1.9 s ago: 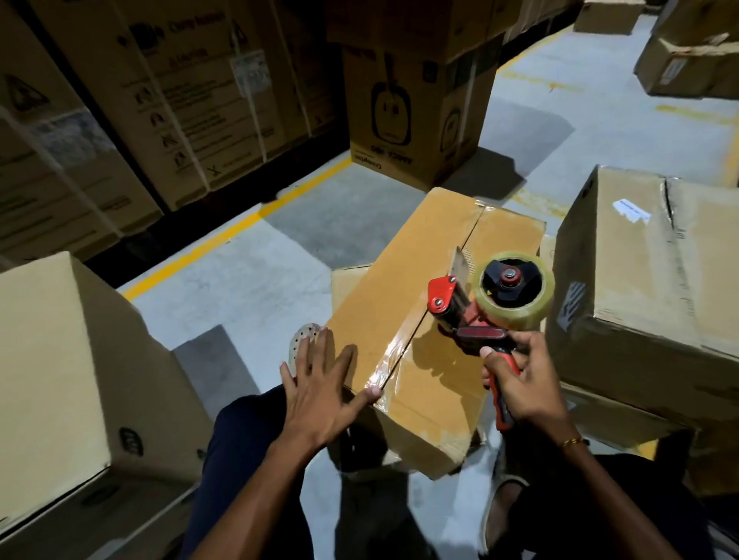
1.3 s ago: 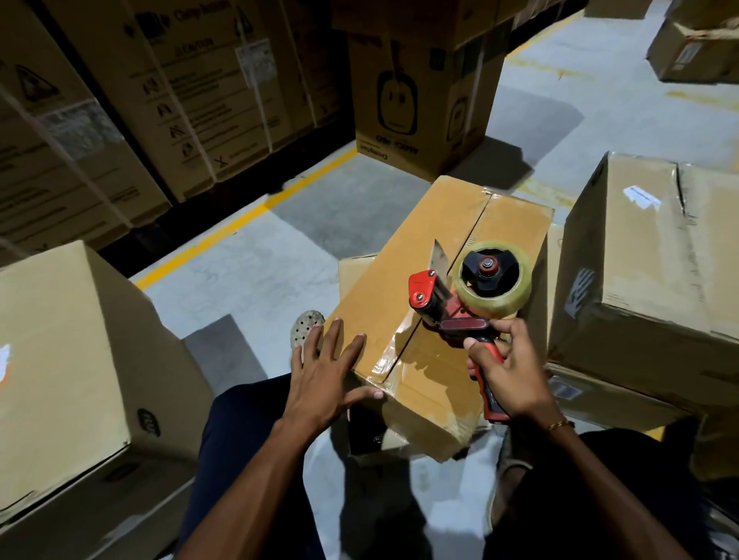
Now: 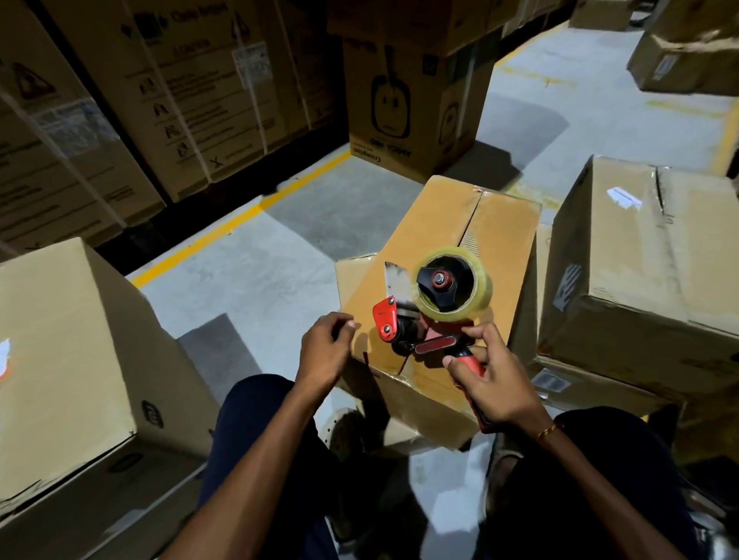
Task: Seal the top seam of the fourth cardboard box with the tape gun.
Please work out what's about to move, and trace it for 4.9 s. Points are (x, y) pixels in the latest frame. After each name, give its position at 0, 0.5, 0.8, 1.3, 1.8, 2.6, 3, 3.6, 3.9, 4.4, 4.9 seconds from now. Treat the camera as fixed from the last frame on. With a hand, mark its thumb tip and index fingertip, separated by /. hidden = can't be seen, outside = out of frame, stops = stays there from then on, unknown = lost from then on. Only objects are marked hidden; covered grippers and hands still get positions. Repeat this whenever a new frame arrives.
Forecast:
red tape gun with clear tape roll: (431, 312) (484, 306) (452, 325) (435, 323) (419, 322) (433, 318) (440, 321) (433, 320) (439, 318) (436, 315) (416, 287)
orange-brown cardboard box: (441, 300) (455, 297) (441, 308) (423, 305) (429, 305) stops
left hand: (351, 322)/(356, 320) (368, 342)/(364, 325) (346, 335)/(338, 332) (338, 344)/(325, 343) (346, 299)/(364, 310) (390, 332)/(393, 337) (396, 326)/(399, 339) (391, 334)/(394, 339) (396, 335)/(403, 339) (384, 355)/(395, 352) (368, 333)/(382, 324)
right hand: (442, 359)/(461, 338) (483, 343)/(500, 329) (462, 367)/(480, 353) (446, 365)/(461, 348) (437, 369)/(454, 345) (459, 366)/(476, 336) (467, 368)/(481, 335) (463, 366)/(473, 330) (470, 363)/(481, 328) (471, 366)/(473, 319) (475, 347)/(452, 281)

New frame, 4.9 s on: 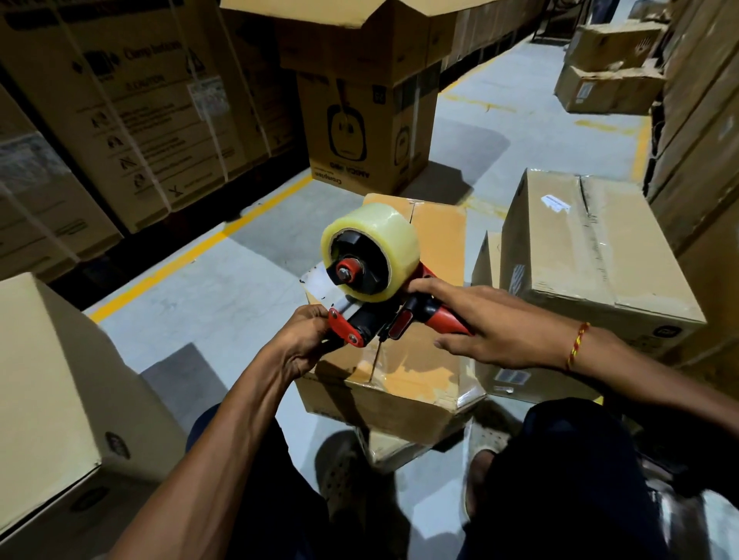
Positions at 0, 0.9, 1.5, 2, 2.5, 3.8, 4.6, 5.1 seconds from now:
red tape gun with clear tape roll: (372, 289) (376, 355) (372, 373) (372, 371) (372, 369) (372, 368) (337, 320) (343, 315)
orange-brown cardboard box: (395, 312) (395, 312) (395, 312) (395, 312) (395, 312) (385, 305) (390, 276) (390, 274)
left hand: (334, 340)/(347, 330) (279, 354)/(283, 362) (282, 361)/(283, 374) (284, 362)/(286, 375) (285, 356)/(283, 378) (293, 360)/(296, 366) (289, 310)/(281, 326) (313, 322)/(313, 334)
right hand: (428, 337)/(403, 280) (437, 384)/(406, 346) (436, 393)/(404, 357) (435, 391)/(402, 358) (437, 390)/(402, 359) (433, 390)/(398, 353) (384, 355)/(360, 318) (389, 352)/(364, 312)

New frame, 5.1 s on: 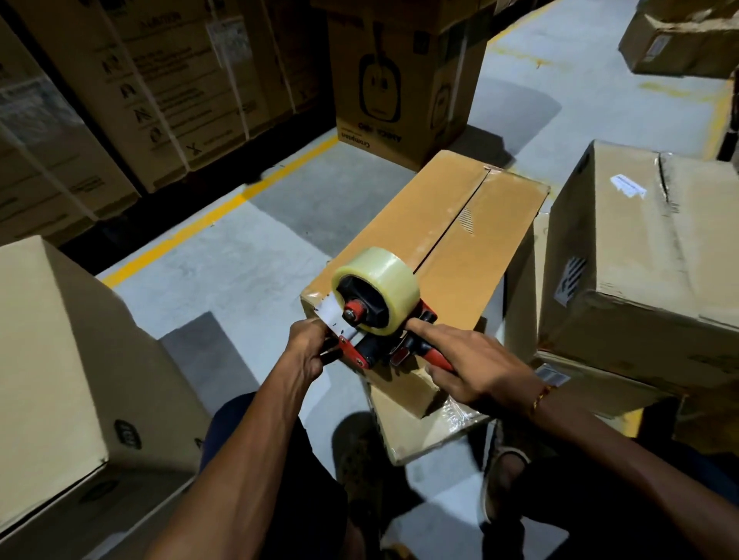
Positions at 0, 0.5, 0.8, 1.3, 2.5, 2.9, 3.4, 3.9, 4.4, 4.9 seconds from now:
red tape gun with clear tape roll: (376, 314) (371, 324) (388, 328) (386, 329) (389, 311) (394, 314) (406, 323) (422, 336) stops
orange-brown cardboard box: (430, 263) (434, 264) (433, 263) (435, 264) (433, 247) (430, 242) (432, 246) stops
left hand: (339, 311)/(338, 324) (335, 330)/(337, 327) (343, 320)/(335, 323) (347, 336)/(355, 337) (348, 313)/(353, 311) (352, 317)/(354, 308) (364, 327)/(367, 324) (370, 313)/(364, 322) (373, 288)/(370, 323) (423, 269)/(405, 298)
right hand: (429, 361)/(401, 312) (435, 362)/(400, 315) (449, 370)/(416, 320) (450, 369)/(415, 321) (450, 358)/(416, 308) (459, 349)/(421, 300) (470, 364)/(436, 311) (483, 370)/(451, 321) (480, 380)/(447, 327) (481, 380)/(447, 332)

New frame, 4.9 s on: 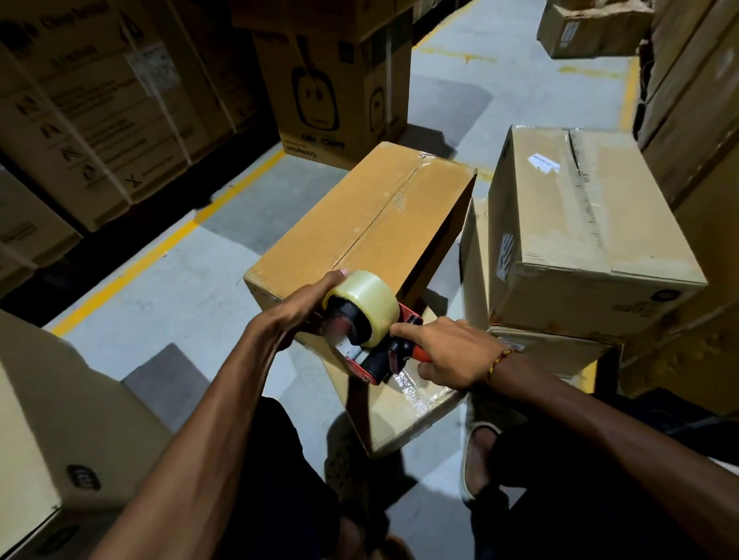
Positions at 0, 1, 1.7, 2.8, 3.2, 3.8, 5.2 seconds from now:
red tape gun with clear tape roll: (367, 329) (433, 296) (400, 280) (348, 254) (341, 249) stops
orange-brown cardboard box: (365, 245) (364, 244) (353, 249) (355, 246) (354, 250) (350, 248) (349, 256)
left hand: (351, 265)/(347, 296) (370, 337)/(352, 324) (347, 345)/(315, 328) (259, 321)/(263, 329) (310, 335)/(302, 350) (309, 353)/(303, 355) (291, 329)/(294, 335)
right hand: (422, 359)/(387, 321) (459, 347)/(446, 306) (412, 327)/(402, 291) (336, 270)/(337, 257) (337, 325)/(338, 314) (313, 350)/(317, 345) (303, 333)/(304, 330)

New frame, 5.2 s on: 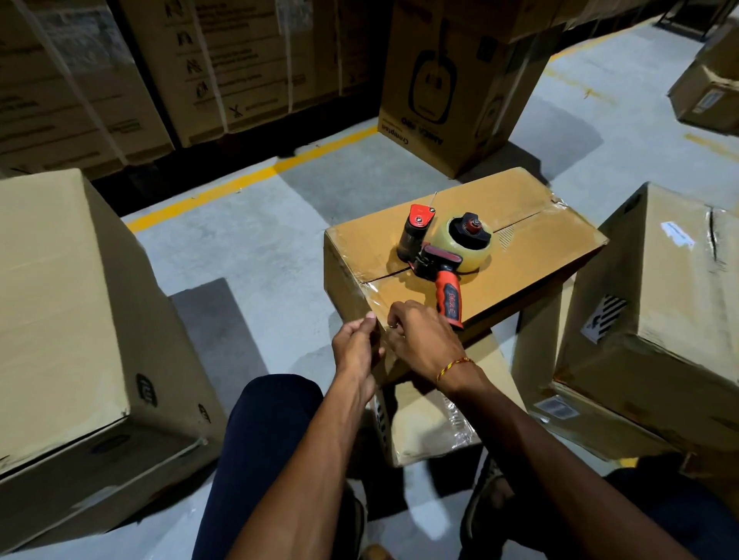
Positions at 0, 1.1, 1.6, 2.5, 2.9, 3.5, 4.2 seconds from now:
left hand: (372, 316)/(374, 323) (348, 314)/(352, 297) (344, 277)/(352, 286) (341, 290)/(341, 278) (353, 257)/(331, 247) (334, 225)/(332, 241) (376, 285)/(359, 314)
right hand: (390, 326)/(391, 323) (384, 338)/(391, 324) (372, 311)/(385, 317) (363, 295)/(368, 285) (368, 303)/(373, 294) (371, 316)/(376, 303) (403, 357)/(401, 354)

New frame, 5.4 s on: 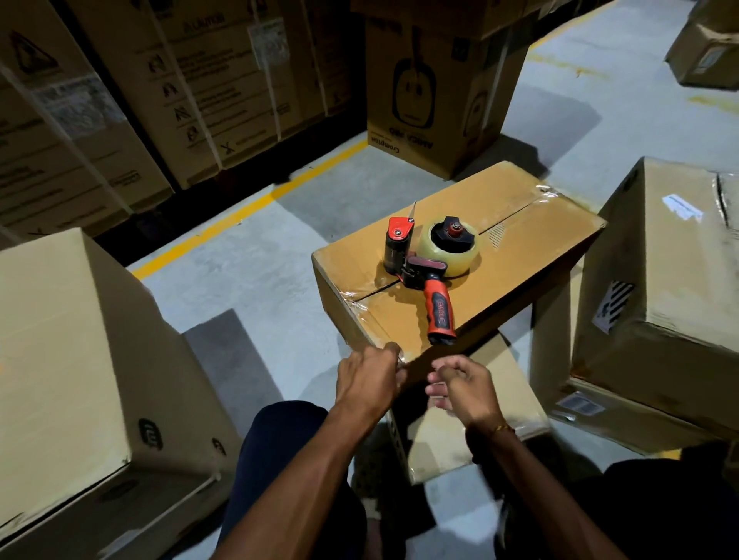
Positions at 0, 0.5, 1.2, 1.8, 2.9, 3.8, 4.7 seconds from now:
red tape gun with clear tape roll: (430, 261) (429, 260) (433, 264) (569, 237) (603, 237) (503, 276) (509, 346)
orange-brown cardboard box: (453, 263) (453, 259) (442, 266) (422, 275) (450, 251) (466, 274) (481, 323)
left hand: (403, 360)/(391, 355) (423, 351)/(398, 320) (349, 334)/(360, 289) (492, 309)/(478, 294) (513, 363)/(518, 307) (417, 336)/(392, 308) (402, 371)/(366, 336)
right hand: (438, 369)/(432, 369) (443, 309)/(451, 311) (435, 309)/(439, 308) (572, 285)/(601, 276) (606, 292)/(641, 255) (523, 339)/(538, 297) (531, 422)/(549, 371)

